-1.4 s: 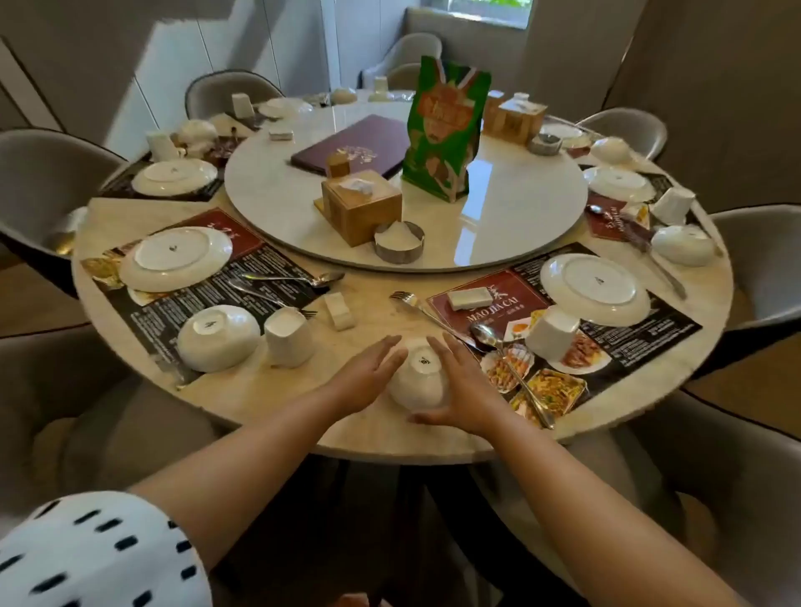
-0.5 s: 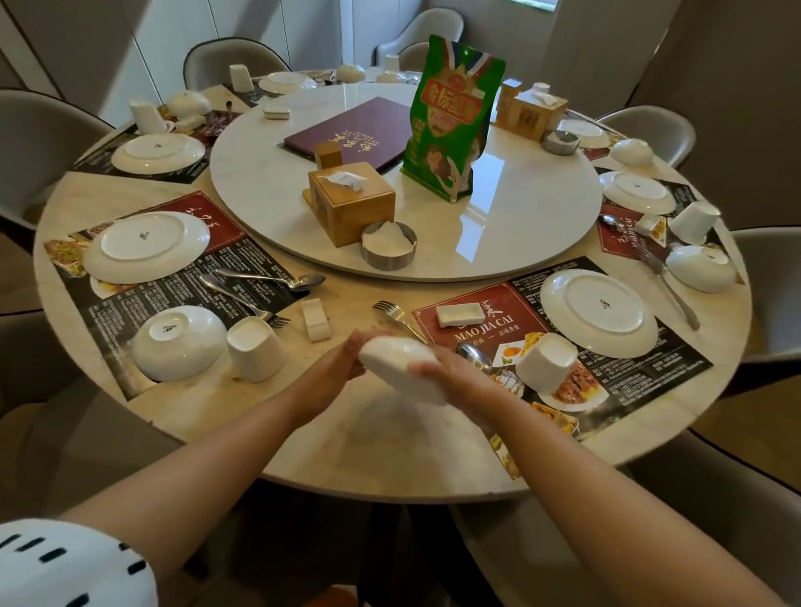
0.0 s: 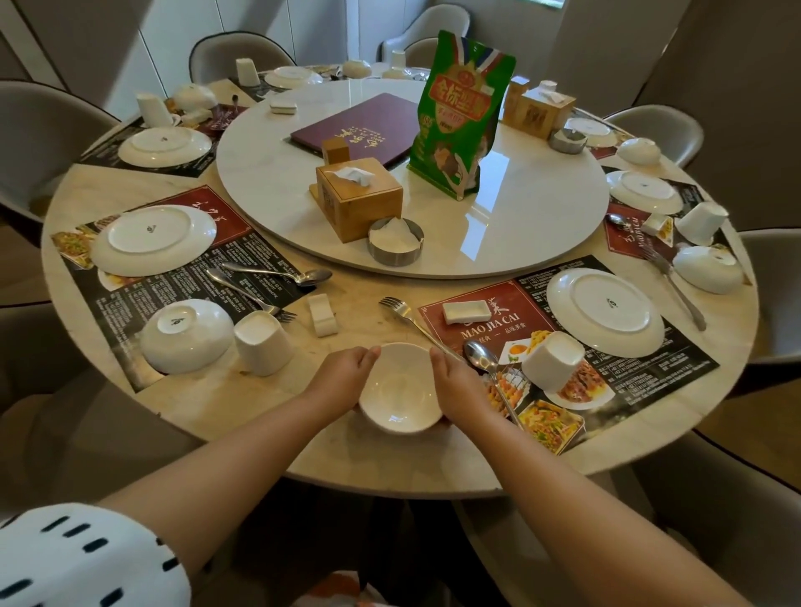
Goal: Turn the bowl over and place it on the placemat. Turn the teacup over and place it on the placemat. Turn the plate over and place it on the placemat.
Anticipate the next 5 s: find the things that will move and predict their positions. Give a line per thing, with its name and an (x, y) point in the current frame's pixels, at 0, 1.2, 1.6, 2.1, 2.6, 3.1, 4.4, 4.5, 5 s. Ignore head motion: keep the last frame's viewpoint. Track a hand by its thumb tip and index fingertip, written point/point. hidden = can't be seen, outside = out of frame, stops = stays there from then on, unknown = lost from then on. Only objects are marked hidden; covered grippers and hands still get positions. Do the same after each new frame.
white teacup: (553, 360) (543, 350) (586, 342) (553, 357) (542, 359) stops
small white rectangular sauce dish: (467, 312) (475, 307) (486, 294) (479, 309) (479, 313) stops
white plate with red lettering: (605, 312) (605, 312) (605, 312) (605, 312) (605, 312) (605, 312) (604, 316) (604, 317) (615, 335)
left hand: (378, 342)/(376, 365) (481, 316)/(476, 284) (501, 298)/(490, 285) (476, 314)/(467, 294) (490, 304)/(473, 280) (698, 376)/(674, 330) (600, 331)/(572, 349) (599, 334)/(571, 351) (603, 341)/(581, 352)
right hand: (434, 345)/(423, 362) (533, 366)/(555, 335) (580, 330)/(601, 332) (524, 363)/(565, 340) (567, 355)/(610, 337) (730, 401)/(744, 367) (609, 298)/(600, 268) (609, 302)/(602, 269) (621, 319)/(611, 285)

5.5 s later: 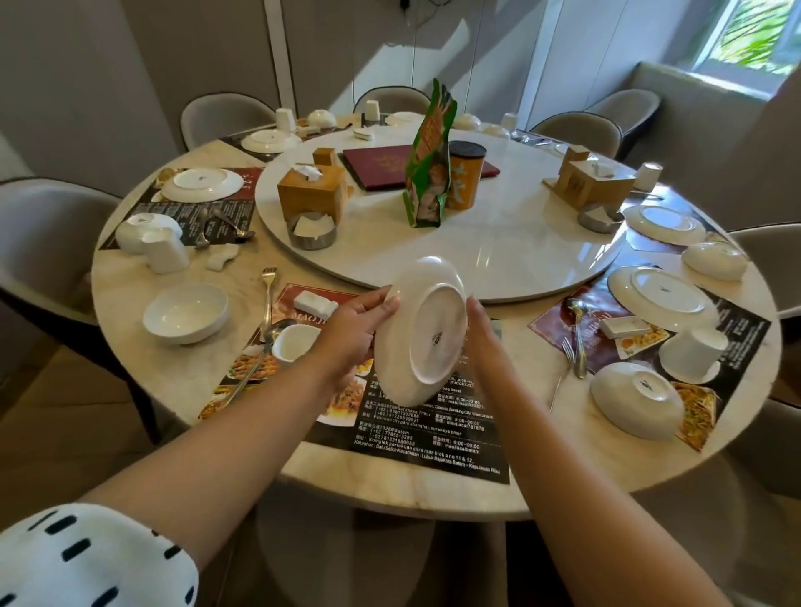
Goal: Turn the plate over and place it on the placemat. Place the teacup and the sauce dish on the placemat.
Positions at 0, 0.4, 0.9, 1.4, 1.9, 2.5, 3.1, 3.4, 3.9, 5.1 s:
white teacup: (295, 345) (295, 345) (295, 345) (295, 345) (284, 335) (222, 299) (248, 289) (307, 290) (352, 286) (489, 309)
small white rectangular sauce dish: (315, 304) (315, 304) (315, 304) (315, 304) (315, 304) (315, 304) (363, 287) (435, 312) stops
white plate with red lettering: (422, 332) (460, 357) (422, 387) (419, 386) (402, 384) (376, 387) stops
left hand: (398, 297)/(405, 286) (445, 390)/(460, 371) (412, 440)/(424, 411) (347, 360)/(301, 300) (307, 343)/(261, 310) (242, 300)/(201, 277) (263, 286)/(232, 266) (324, 287)/(296, 265) (372, 289)/(338, 257) (514, 318)/(476, 286)
right hand: (465, 292)/(455, 301) (499, 325)/(486, 334) (489, 395)/(489, 381) (479, 388)/(482, 384) (459, 384)/(473, 376) (342, 313)/(355, 298) (357, 295)/(373, 276) (430, 327)/(439, 305) (452, 311)/(468, 299) (509, 346)/(517, 331)

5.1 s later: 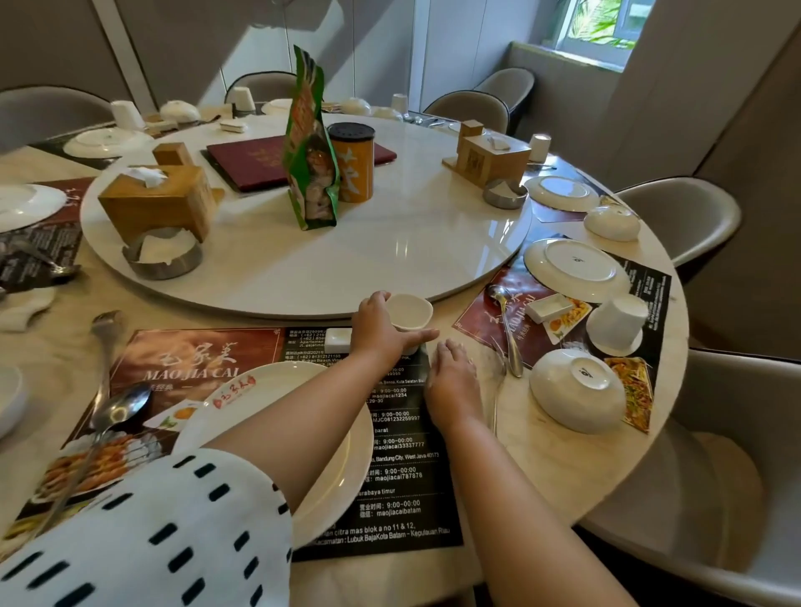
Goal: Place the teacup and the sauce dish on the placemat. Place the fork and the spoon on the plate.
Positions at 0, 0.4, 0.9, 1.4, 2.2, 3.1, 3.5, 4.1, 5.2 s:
metal fork: (105, 363) (105, 363) (105, 363) (105, 363) (105, 363) (124, 386) (110, 356) (250, 467) (259, 475)
metal spoon: (90, 453) (90, 453) (90, 453) (90, 453) (90, 453) (156, 420) (184, 396) (321, 453) (304, 469)
left hand: (436, 325)/(386, 293) (357, 348)/(359, 332) (356, 348)/(355, 331) (188, 460)/(192, 429) outside (103, 346)/(112, 344) (104, 325)/(112, 334) (253, 447)/(250, 458) (247, 438)/(244, 447)
right hand: (436, 357)/(443, 337) (376, 322)/(420, 287) (377, 332)/(408, 288) (366, 420)/(368, 395) (70, 467)/(107, 468) (144, 408)/(139, 427) (170, 389)/(167, 395) (311, 455)/(316, 452) (299, 452)/(306, 459)

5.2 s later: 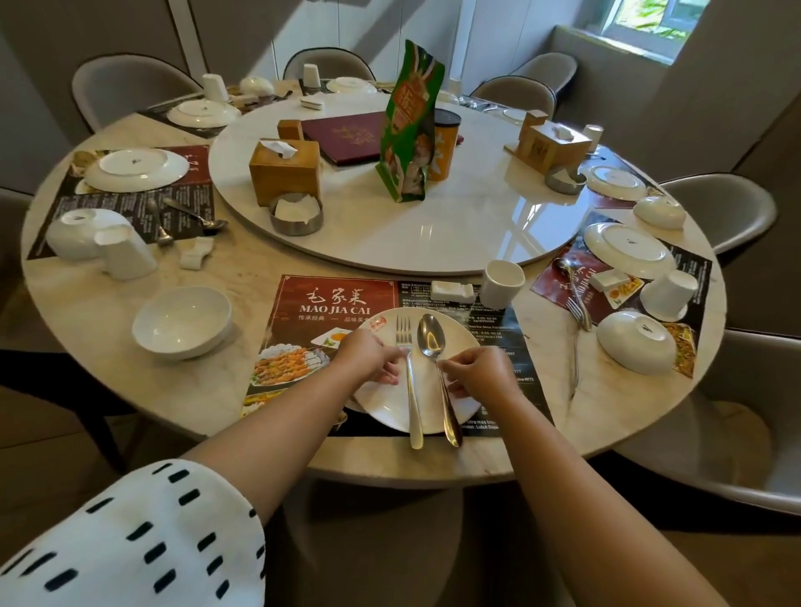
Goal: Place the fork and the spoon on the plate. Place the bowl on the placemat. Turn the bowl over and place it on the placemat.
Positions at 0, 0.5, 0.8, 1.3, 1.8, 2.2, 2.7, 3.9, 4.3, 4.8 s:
white ceramic bowl: (183, 323) (183, 323) (197, 323) (291, 285) (314, 282) (302, 279) stops
left hand: (404, 351)/(395, 360) (147, 322)/(110, 327) (159, 336)/(165, 336) (254, 294)/(259, 288) (282, 288)/(280, 287) (264, 274)/(244, 261) (376, 400)/(374, 341) (688, 391)/(643, 349) (681, 338)/(632, 315) (675, 317)/(627, 312)
right hand: (439, 364)/(444, 370) (289, 343)/(289, 329) (265, 361)/(285, 328) (316, 313)/(340, 282) (341, 317)/(363, 285) (341, 317)/(363, 286) (425, 404)/(446, 363) (697, 390)/(693, 343) (656, 376)/(644, 305) (658, 366)/(625, 304)

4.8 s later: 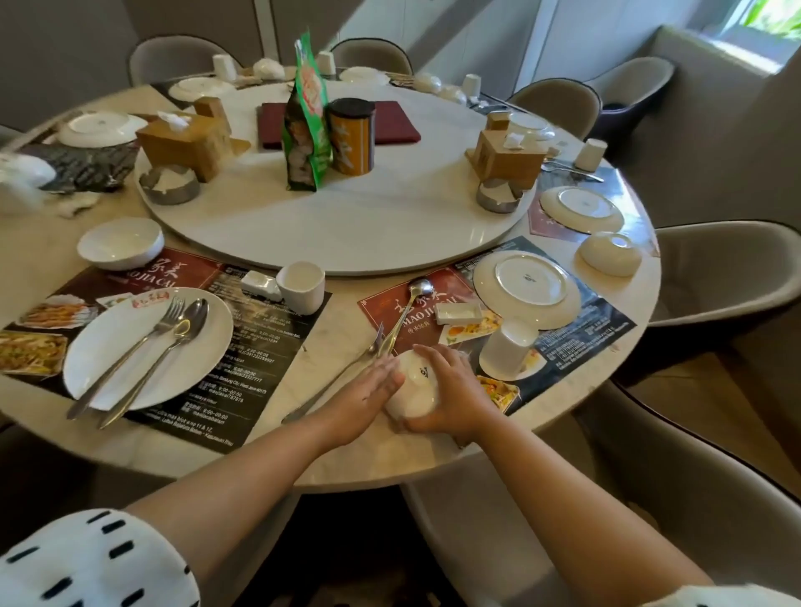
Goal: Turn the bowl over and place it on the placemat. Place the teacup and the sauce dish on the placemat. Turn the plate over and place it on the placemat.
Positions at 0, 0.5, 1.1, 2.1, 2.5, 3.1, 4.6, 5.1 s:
white ceramic bowl: (414, 386) (417, 385) (382, 407) stops
white teacup: (507, 348) (507, 348) (507, 348) (509, 331) (499, 339) (480, 365) stops
small white rectangular sauce dish: (458, 314) (458, 314) (458, 314) (470, 316) (449, 312) (438, 333) (427, 341) (427, 341)
white plate with red lettering: (526, 289) (526, 289) (526, 289) (526, 289) (526, 289) (526, 289) (514, 309) (519, 252)
left hand: (409, 367)/(406, 350) (387, 351)/(394, 352) (359, 367)/(358, 365) (467, 327)/(474, 299) (458, 314)/(454, 291) (435, 336)/(439, 313) (478, 276)/(480, 284) (511, 210)/(515, 210)
right hand: (397, 421)/(415, 341) (444, 329)/(436, 350) (410, 362)/(407, 382) (496, 339)/(516, 312) (489, 336)/(511, 317) (461, 381)/(490, 339) (525, 297)/(541, 280) (562, 231)/(554, 234)

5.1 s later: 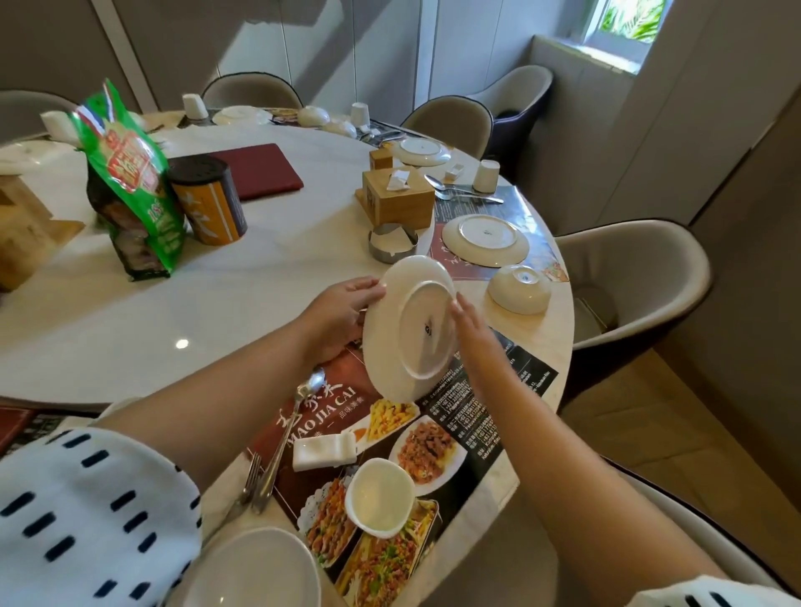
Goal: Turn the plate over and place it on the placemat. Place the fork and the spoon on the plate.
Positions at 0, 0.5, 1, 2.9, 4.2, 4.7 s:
white plate with red lettering: (411, 329) (450, 357) (430, 387) stops
metal fork: (233, 509) (233, 509) (233, 509) (233, 509) (249, 401) (415, 478)
metal spoon: (288, 434) (288, 434) (288, 434) (275, 438) (390, 400) (551, 476)
left hand: (386, 288)/(394, 281) (467, 386)/(470, 358) (372, 363)/(373, 367) (174, 533)/(176, 509) (218, 413)/(226, 417) (451, 528)/(467, 531)
right hand: (451, 300)/(448, 297) (495, 337)/(482, 338) (489, 383)/(493, 370) (284, 387)/(291, 406) (376, 382)/(374, 391) (540, 478)/(533, 476)

